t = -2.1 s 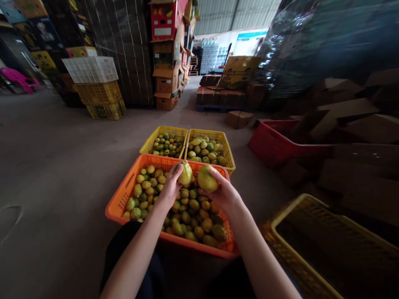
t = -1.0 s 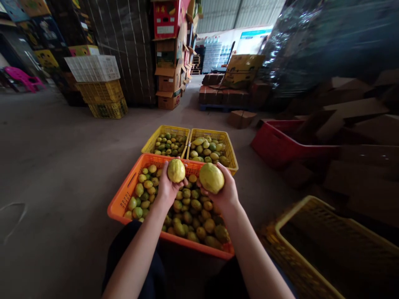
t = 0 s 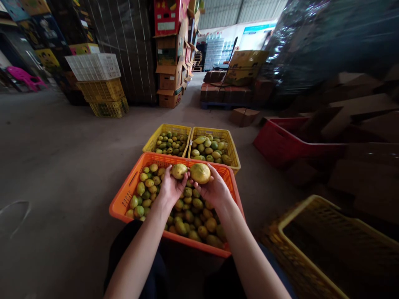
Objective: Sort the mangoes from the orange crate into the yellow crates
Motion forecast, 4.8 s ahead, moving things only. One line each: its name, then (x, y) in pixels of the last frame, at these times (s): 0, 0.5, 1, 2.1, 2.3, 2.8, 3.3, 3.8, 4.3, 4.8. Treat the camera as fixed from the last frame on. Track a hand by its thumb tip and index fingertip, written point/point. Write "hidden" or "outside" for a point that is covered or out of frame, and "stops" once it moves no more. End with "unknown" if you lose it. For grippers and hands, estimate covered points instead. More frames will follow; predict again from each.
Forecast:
small yellow-green mango: (179, 171) (179, 171) (184, 167) (178, 168) (175, 171) (175, 170) (176, 173) (206, 255) (178, 132) hidden
large yellow mango: (200, 173) (200, 173) (207, 166) (208, 172) (209, 176) (202, 179) (204, 182) (240, 174) (246, 183) (197, 223)
left hand: (172, 166)/(183, 165) (172, 165)/(182, 164) (193, 174)/(183, 158) (176, 161)/(180, 161) (171, 159)/(181, 164) (171, 162)/(178, 163) (172, 162)/(180, 160) (217, 246)/(217, 249) (149, 166)/(149, 165) (164, 178)/(165, 175)
right hand: (204, 163)/(194, 168) (205, 163)/(196, 167) (198, 173)/(215, 161) (213, 163)/(208, 163) (213, 164)/(210, 165) (205, 165)/(201, 168) (205, 168)/(198, 170) (244, 165)/(235, 161) (249, 175)/(241, 171) (195, 210)/(193, 214)

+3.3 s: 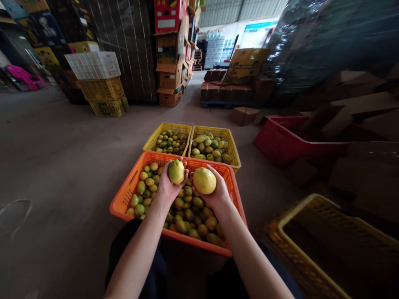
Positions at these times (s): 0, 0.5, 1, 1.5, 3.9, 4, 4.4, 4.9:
small yellow-green mango: (176, 172) (207, 253) (178, 131) hidden hidden hidden hidden hidden
large yellow mango: (204, 180) (241, 172) (247, 182) (198, 222) hidden hidden hidden hidden
left hand: (172, 161)/(180, 159) (218, 244)/(218, 247) (150, 165)/(150, 164) (164, 177)/(166, 174) (173, 190)/(170, 191) unknown
right hand: (206, 167)/(199, 169) (245, 164)/(235, 159) (249, 174)/(242, 169) (196, 208)/(194, 212) (226, 182)/(221, 181) (226, 183)/(222, 181) (228, 181)/(224, 178) (229, 180)/(226, 177)

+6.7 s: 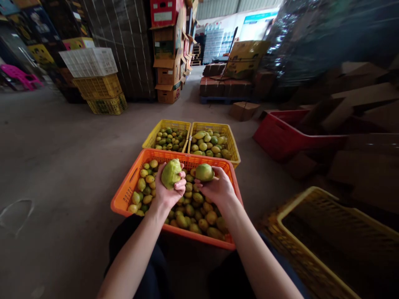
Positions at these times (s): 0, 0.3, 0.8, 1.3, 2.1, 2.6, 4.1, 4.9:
wrinkled green mango: (204, 173) (209, 171) (214, 178) (207, 174) (198, 178) (196, 176) (198, 172) (196, 171)
left hand: (167, 164)/(182, 164) (170, 167)/(177, 160) (162, 162)/(170, 158) (165, 162)/(167, 164) (169, 166)/(173, 164) (168, 165)/(175, 165) (171, 165)/(176, 166) (167, 161)/(175, 161)
right hand: (210, 167)/(203, 167) (215, 163)/(211, 161) (215, 169)/(211, 166) (210, 164)/(210, 166) (200, 164)/(198, 168) (194, 165)/(194, 167) (203, 162)/(197, 167) (196, 163)/(196, 163)

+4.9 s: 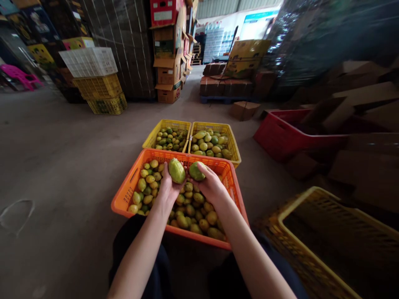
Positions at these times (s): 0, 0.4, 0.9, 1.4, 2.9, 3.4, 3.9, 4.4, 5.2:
wrinkled green mango: (197, 171) (194, 171) (195, 175) (195, 176) (193, 174) (189, 168) (175, 168) (167, 174) (171, 177)
bumpy yellow-green mango: (176, 171) (176, 173) (176, 176) (178, 177) (173, 176) (180, 177) (173, 188) (194, 174) (193, 174)
left hand: (167, 161)/(176, 161) (172, 162)/(176, 162) (172, 163)/(179, 167) (173, 164)/(180, 168) (169, 167)/(175, 165) (174, 167)/(181, 165) (169, 162)/(176, 161) (161, 164)/(163, 166) (163, 168)/(167, 166)
right hand: (197, 163)/(196, 164) (185, 178)/(190, 162) (187, 184)/(190, 166) (186, 184)/(189, 169) (193, 167)/(192, 167) (171, 185)/(180, 166) (174, 191)/(170, 174) (191, 179)/(193, 160) (192, 179)/(191, 161)

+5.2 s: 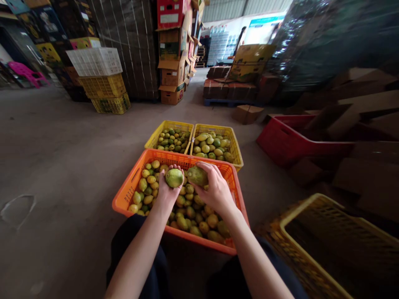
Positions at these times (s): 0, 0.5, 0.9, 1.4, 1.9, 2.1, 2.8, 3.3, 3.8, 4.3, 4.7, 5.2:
wrinkled green mango: (174, 178) (170, 171) (174, 173) (178, 170) (178, 172) (177, 172) (180, 173) (179, 171) (179, 172) (181, 173) (180, 173) (176, 169)
bumpy yellow-green mango: (197, 176) (196, 175) (197, 175) (197, 172) (197, 176) (196, 176) (207, 178) stops
left hand: (166, 169)/(170, 166) (167, 168)/(171, 164) (168, 165)/(173, 165) (166, 160)/(178, 161) (165, 158)/(178, 164) (164, 158)/(177, 163) (173, 169)/(183, 167) (174, 163)/(181, 166) (178, 164)/(180, 164) (180, 164)/(180, 164) (179, 164)/(180, 164) (170, 163)/(179, 163)
right hand: (196, 181)/(195, 163) (195, 181)/(194, 163) (194, 180)/(194, 162) (191, 181)/(196, 164) (191, 184)/(194, 166) (189, 185)/(193, 166) (209, 170)/(202, 172) (212, 171)/(206, 173) stops

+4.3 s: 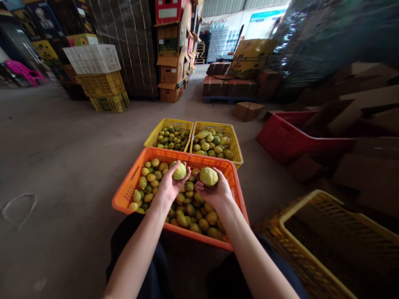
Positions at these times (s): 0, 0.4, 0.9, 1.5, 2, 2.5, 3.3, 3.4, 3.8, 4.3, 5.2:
wrinkled green mango: (180, 171) (179, 171) (175, 167) (176, 167) (180, 165) (184, 164) (185, 159) (186, 160) (181, 163) (178, 165) (180, 167)
bumpy yellow-green mango: (208, 176) (208, 176) (207, 176) (207, 176) (206, 176) (210, 166) (210, 165) (210, 166) (213, 169) (212, 172) (211, 173)
left hand: (179, 162)/(179, 162) (178, 162)/(179, 162) (169, 161)/(179, 161) (170, 161)/(182, 163) (175, 160)/(181, 161) (194, 171)/(180, 156) (181, 164)/(182, 157) (179, 163)/(182, 160) (175, 157)/(182, 160) (169, 156)/(184, 160) (173, 160)/(184, 162)
right hand: (211, 168)/(205, 171) (211, 168)/(205, 171) (209, 168)/(205, 170) (211, 169)/(203, 169) (209, 169)/(203, 170) (199, 169)/(210, 158) (217, 162)/(215, 160) (218, 162)/(213, 160) (215, 160)/(213, 160) (215, 163)/(208, 163) (215, 162)/(208, 164)

